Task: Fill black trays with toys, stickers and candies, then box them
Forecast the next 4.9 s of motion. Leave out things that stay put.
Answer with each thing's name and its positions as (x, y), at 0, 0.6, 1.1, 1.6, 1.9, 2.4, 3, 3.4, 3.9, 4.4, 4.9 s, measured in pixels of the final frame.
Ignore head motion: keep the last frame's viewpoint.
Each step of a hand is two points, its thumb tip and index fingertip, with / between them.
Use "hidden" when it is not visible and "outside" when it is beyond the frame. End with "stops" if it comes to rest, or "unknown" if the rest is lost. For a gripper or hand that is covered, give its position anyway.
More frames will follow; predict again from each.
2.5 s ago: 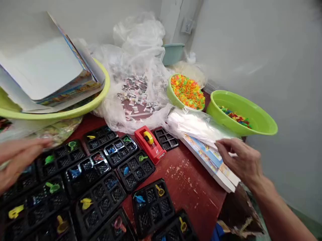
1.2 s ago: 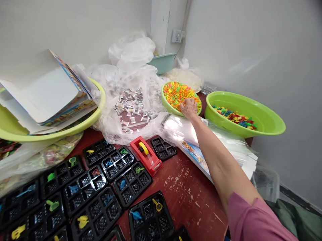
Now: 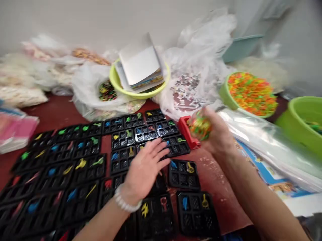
handful of colorful plastic rings: (199, 127) (134, 173) (124, 175) (98, 197) (100, 199) (100, 210) (98, 206) (98, 208) (98, 206) (95, 208) (99, 217)
left hand: (147, 144)/(156, 142) (139, 157)/(136, 158) (128, 159)/(128, 160) (105, 183)/(104, 181) (105, 185)/(104, 182) (106, 193)/(106, 190) (105, 192)/(103, 188) (104, 195)/(103, 190) (105, 193)/(104, 187) (101, 195)/(100, 189) (106, 203)/(104, 197)
right hand: (200, 106)/(200, 118) (130, 162)/(134, 167) (148, 115)/(155, 121) (152, 113)/(157, 116) (154, 112)/(158, 113) (164, 125)/(165, 121) (163, 127)/(168, 129) (165, 129)/(168, 130) (161, 125)/(163, 127) (167, 126)/(170, 129) (175, 149)/(178, 151)

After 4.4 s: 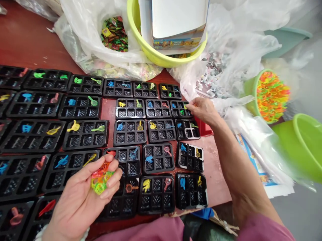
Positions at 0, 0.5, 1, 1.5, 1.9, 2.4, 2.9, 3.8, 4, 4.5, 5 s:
handful of colorful plastic rings: (101, 179) (109, 190) (111, 201) (108, 207) (107, 215) (108, 215) (111, 214) (99, 214) (99, 213) (98, 213) (92, 212)
lime plastic ring: hidden hidden hidden hidden hidden (214, 190) (198, 205) hidden hidden hidden hidden
red plastic ring: hidden hidden hidden hidden hidden hidden hidden (165, 200) (158, 204) stops
orange plastic ring: hidden hidden hidden hidden hidden hidden hidden hidden hidden (164, 196) (161, 170)
left hand: (107, 165)/(107, 159) (115, 176)/(116, 169) (116, 183)/(118, 179) (113, 187)/(117, 187) (110, 190)/(114, 195) (112, 191)/(119, 195) (113, 190)/(121, 195) (102, 188)/(104, 196) (102, 188)/(105, 195) (102, 188)/(103, 195) (97, 189)/(98, 195)
right hand: (186, 107)/(189, 110) (190, 132)/(193, 135) (202, 147)/(198, 140) (195, 161)/(192, 158) (209, 164)/(203, 158) (210, 183)/(207, 173) (199, 201)/(194, 198) (159, 208)/(154, 190) (161, 214)/(153, 196) (168, 195)/(167, 193) (162, 171)/(163, 170)

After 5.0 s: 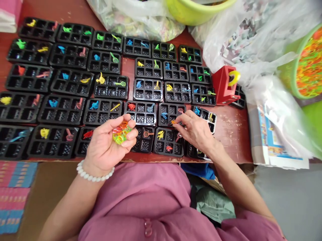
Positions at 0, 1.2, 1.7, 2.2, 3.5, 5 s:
handful of colorful plastic rings: (121, 133) (105, 134) (100, 134) (105, 134) (130, 131) (131, 130)
left hand: (123, 121)/(126, 118) (108, 124)/(109, 115) (104, 125)/(103, 115) (110, 125)/(108, 115) (134, 117)/(133, 112) (135, 119)/(138, 114)
right hand: (175, 123)/(175, 123) (145, 124)/(144, 114) (140, 116)/(136, 114) (156, 91)/(161, 87) (136, 123)/(128, 121) (182, 93)/(178, 87)

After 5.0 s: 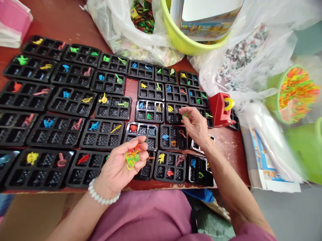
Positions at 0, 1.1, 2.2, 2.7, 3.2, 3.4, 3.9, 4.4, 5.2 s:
handful of colorful plastic rings: (133, 157) (162, 145) (147, 131) (140, 126) (145, 137) (144, 133) (132, 119) (135, 121) (133, 122)
lime plastic ring: (185, 115) hidden (178, 116) stops
green plastic ring: hidden (172, 125) (175, 100) (176, 99) stops
orange plastic ring: hidden hidden hidden hidden hidden (147, 127) (149, 109) (151, 95) (151, 95)
left hand: (137, 144)/(142, 139) (179, 128)/(169, 130) (158, 118)/(160, 115) (144, 112)/(153, 111) (146, 115)/(157, 121) (144, 114)/(153, 119) (133, 106)/(142, 102) (137, 108)/(141, 104) (143, 105)/(146, 108)
right hand: (183, 117)/(180, 110) (176, 122)/(172, 120) (169, 107)/(167, 102) (168, 104)/(164, 100) (149, 126)/(145, 126) (148, 123)/(149, 124) (145, 95)/(142, 97) (138, 115)/(135, 115) (148, 100)/(147, 102)

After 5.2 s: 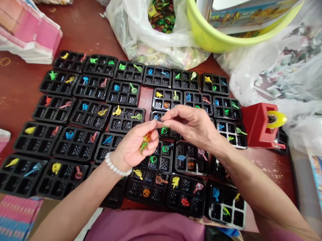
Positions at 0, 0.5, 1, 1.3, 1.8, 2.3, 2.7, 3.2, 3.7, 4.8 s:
handful of colorful plastic rings: (145, 142) hidden hidden hidden hidden hidden hidden hidden (129, 145) (142, 140)
green plastic ring: (165, 149) (165, 149) (165, 149) (165, 149) (165, 147) (165, 146) (164, 147) (162, 110) (160, 81) (156, 83)
left hand: (157, 122)/(161, 127) (166, 146)/(164, 145) (162, 143)/(161, 147) (153, 142)/(154, 145) (149, 148)/(151, 151) (152, 148)/(155, 148) (155, 147)/(160, 141) (154, 147)/(158, 141) (139, 129)/(142, 121) (147, 133)/(153, 123)
right hand: (164, 120)/(162, 121) (184, 77)/(182, 78) (179, 91)/(177, 94) (169, 145)/(169, 146) (168, 145)/(168, 150) (169, 143)/(170, 148) (171, 141)/(167, 139) (168, 147)/(169, 150) (165, 79)/(160, 79) (234, 80)/(230, 80)

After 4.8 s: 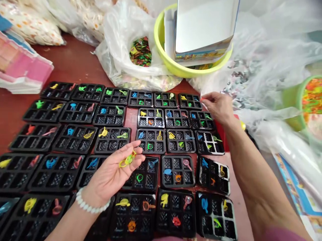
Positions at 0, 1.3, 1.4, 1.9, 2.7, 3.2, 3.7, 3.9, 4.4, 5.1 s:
handful of colorful plastic rings: (128, 160) (54, 182) (56, 179) (58, 182) (65, 178) (62, 179) (55, 183) (59, 183) (58, 192) (51, 213)
red plastic ring: hidden (120, 100) (118, 101) (114, 104) stops
red plastic ring: hidden hidden hidden hidden (76, 162) (89, 127) (106, 123) (103, 125) stops
yellow plastic ring: hidden hidden hidden hidden hidden hidden hidden (69, 167) (105, 147) hidden
left hand: (133, 152)/(138, 142) (61, 165)/(63, 161) (61, 165)/(66, 156) (71, 167)/(69, 157) (74, 167)/(80, 152) (73, 167)/(81, 156) (58, 162)/(72, 156) (62, 164)/(76, 153) (63, 166)/(74, 162) (52, 203)/(63, 178)
right hand: (202, 99)/(200, 99) (118, 97)/(117, 99) (117, 97)/(116, 98) (64, 172)/(58, 171) (81, 156)/(75, 160) (91, 131)/(94, 131) (107, 123)/(108, 123) (68, 160)/(70, 158) (102, 144)/(104, 147) (64, 191)/(59, 192)

